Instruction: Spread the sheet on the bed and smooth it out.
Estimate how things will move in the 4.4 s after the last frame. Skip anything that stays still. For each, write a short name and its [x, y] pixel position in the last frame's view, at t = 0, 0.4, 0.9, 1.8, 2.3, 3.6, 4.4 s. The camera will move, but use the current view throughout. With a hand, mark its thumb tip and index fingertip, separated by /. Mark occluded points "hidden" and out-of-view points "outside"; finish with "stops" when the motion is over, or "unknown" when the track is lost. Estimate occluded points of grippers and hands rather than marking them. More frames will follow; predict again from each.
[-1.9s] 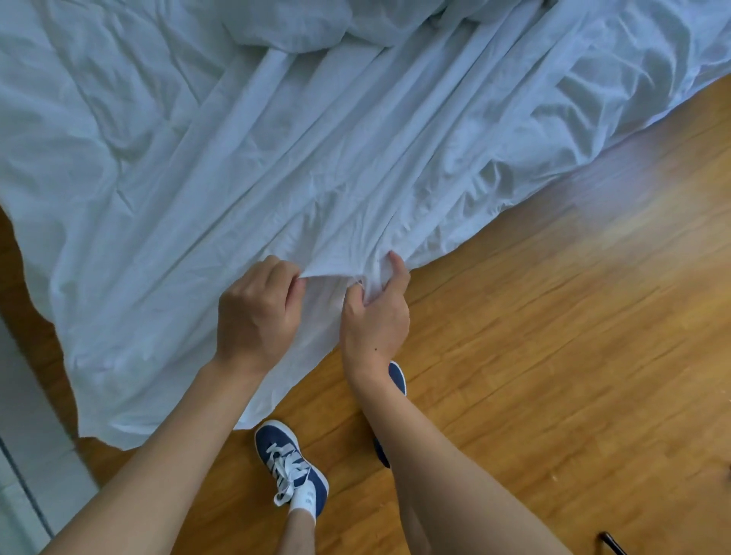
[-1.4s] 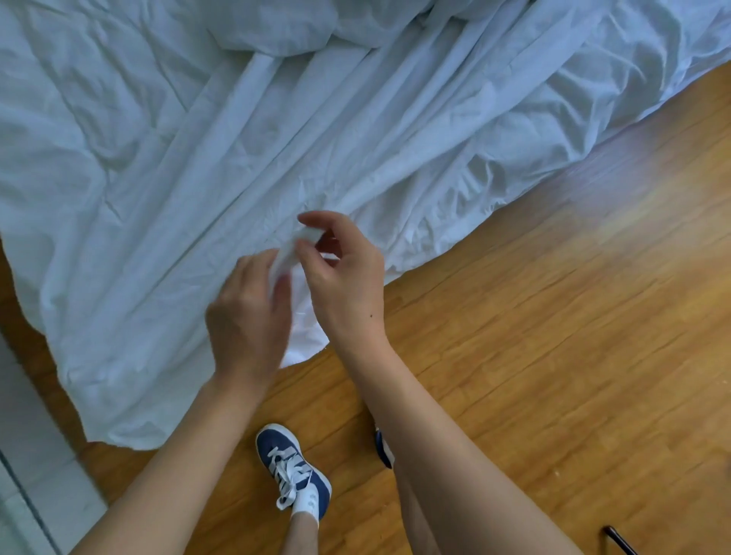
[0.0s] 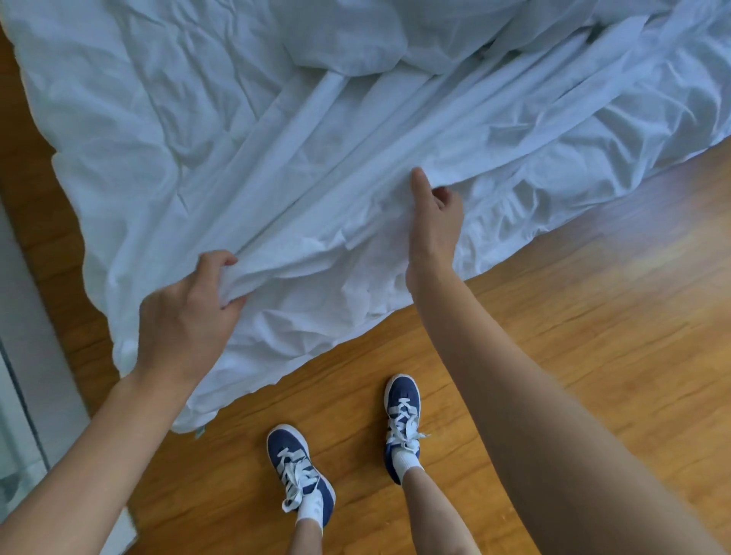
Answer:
white bed sheet: [377, 126] [374, 140] [397, 165] [366, 165] [315, 186] outside hidden
left hand: [241, 296]/[219, 263] [171, 374]/[170, 364] [156, 365]/[172, 362] [139, 286]/[132, 309] [88, 354]/[86, 405] outside outside
right hand: [414, 172]/[417, 192] [444, 152]/[446, 184] [550, 241]/[534, 254] [304, 271]/[305, 236] [282, 284]/[283, 248] [156, 500]/[199, 443] outside

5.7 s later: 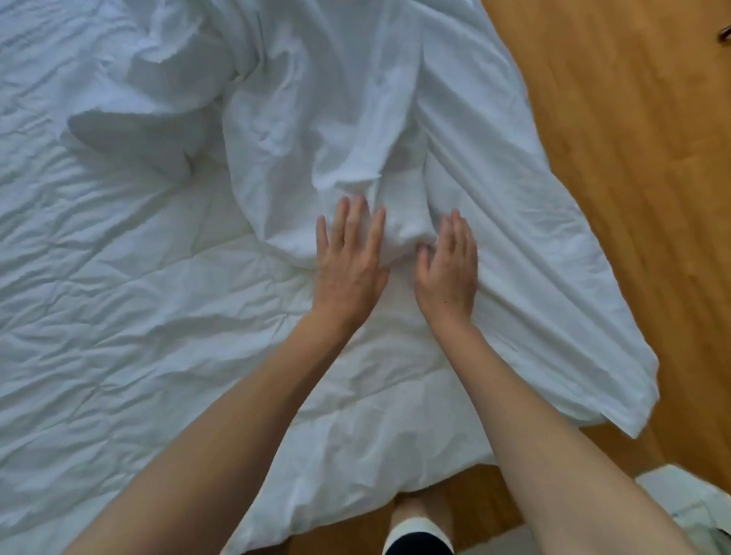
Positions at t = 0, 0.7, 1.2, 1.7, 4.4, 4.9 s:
white bed sheet: [365, 114] [219, 115] [109, 128] [280, 81] [58, 130] [87, 112]
left hand: [375, 272]/[371, 216] [83, 266]/[76, 287] [74, 340]/[71, 324] [274, 125]/[279, 44] [54, 248]/[38, 231] outside
right hand: [425, 247]/[447, 218] [397, 270]/[428, 240] [395, 266]/[403, 265] [350, 171]/[372, 139] [127, 181]/[148, 178] unknown

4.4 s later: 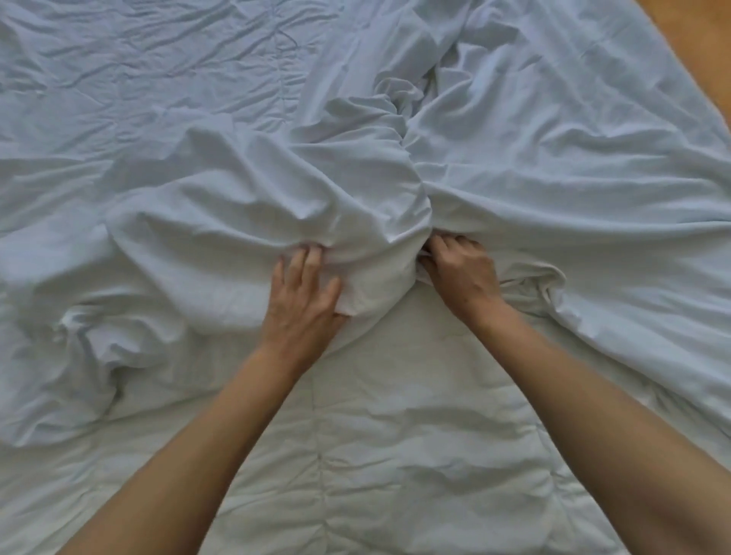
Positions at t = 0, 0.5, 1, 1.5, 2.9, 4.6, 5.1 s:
white bed sheet: [394, 206] [385, 186] [349, 198] [357, 200] [347, 206] [213, 436] outside
left hand: [339, 308]/[329, 288] outside [133, 242]/[130, 197] [222, 165]/[207, 170] [77, 156]/[45, 159] outside outside

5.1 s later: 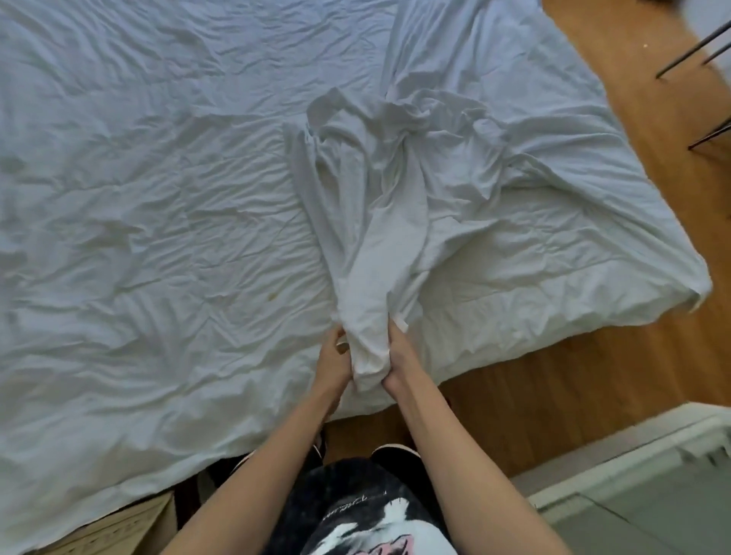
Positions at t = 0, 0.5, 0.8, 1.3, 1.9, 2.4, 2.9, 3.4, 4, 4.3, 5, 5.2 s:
white bed sheet: [423, 166] [423, 186] [428, 214] [423, 215] [369, 245] [350, 253] [361, 247] [303, 259] [46, 326] [376, 236] stops
left hand: [356, 333]/[360, 329] [388, 409]/[404, 407] [281, 403]/[284, 424] [270, 386]/[271, 423] [226, 414]/[225, 406] [254, 409]/[257, 403] [229, 386]/[221, 391] [53, 365]/[60, 373] outside outside [128, 369]/[131, 349] [250, 377]/[254, 362]
right hand: [377, 307]/[364, 320] [394, 350]/[381, 352] [463, 387]/[459, 389] [440, 405]/[439, 402] [317, 420]/[332, 395] [253, 386]/[274, 387] [241, 415]/[247, 425] [86, 470]/[93, 477] outside outside [252, 389]/[254, 388] [355, 352]/[351, 349]

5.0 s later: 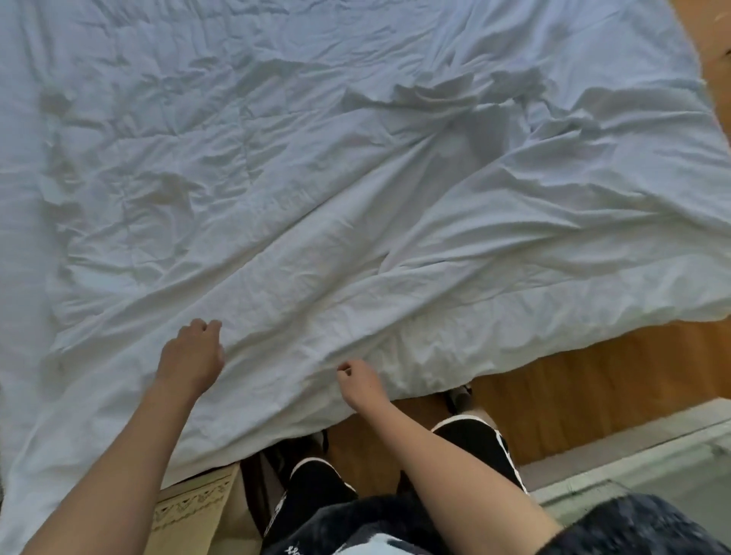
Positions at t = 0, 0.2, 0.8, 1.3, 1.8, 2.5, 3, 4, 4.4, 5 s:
white bed sheet: [434, 200] [434, 200] [466, 195] [460, 199] [468, 218] [463, 272] [529, 249] [641, 218] [649, 224] [591, 229]
left hand: [215, 340]/[213, 319] [333, 355]/[334, 339] [441, 300]/[442, 287] [425, 284]/[421, 268] [449, 306]/[448, 307] [435, 429]/[440, 413] [519, 364]/[522, 354] [656, 285]/[660, 286] [698, 331]/[688, 323] [619, 285]/[598, 270]
right hand: [341, 368]/[338, 367] [442, 335]/[433, 332] [534, 248]/[529, 235] [513, 235]/[514, 211] [503, 255]/[497, 252] [515, 402]/[515, 394] [548, 320]/[544, 314] outside outside [653, 257]/[657, 242]

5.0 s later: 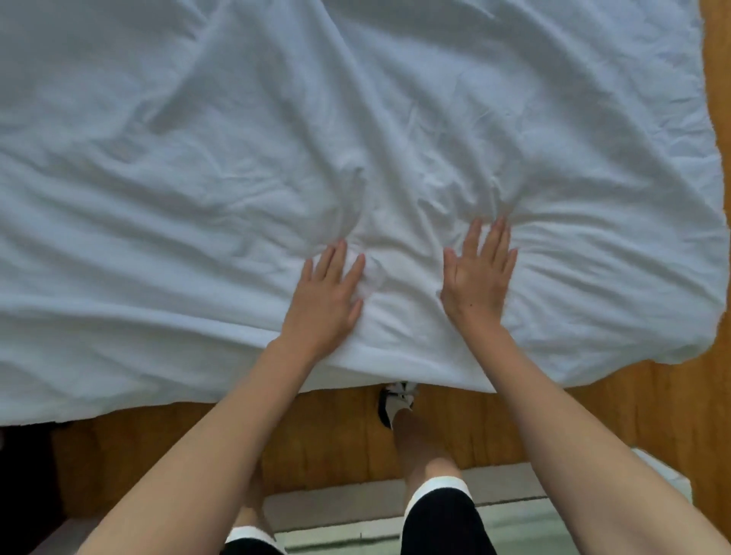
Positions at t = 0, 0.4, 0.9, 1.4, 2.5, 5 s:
white bed sheet: [354, 183] [83, 188] outside outside outside outside
left hand: [359, 297]/[355, 261] [42, 334]/[33, 301] outside outside outside outside
right hand: [452, 250]/[482, 223] [182, 277]/[227, 241] outside/[24, 232] outside outside outside

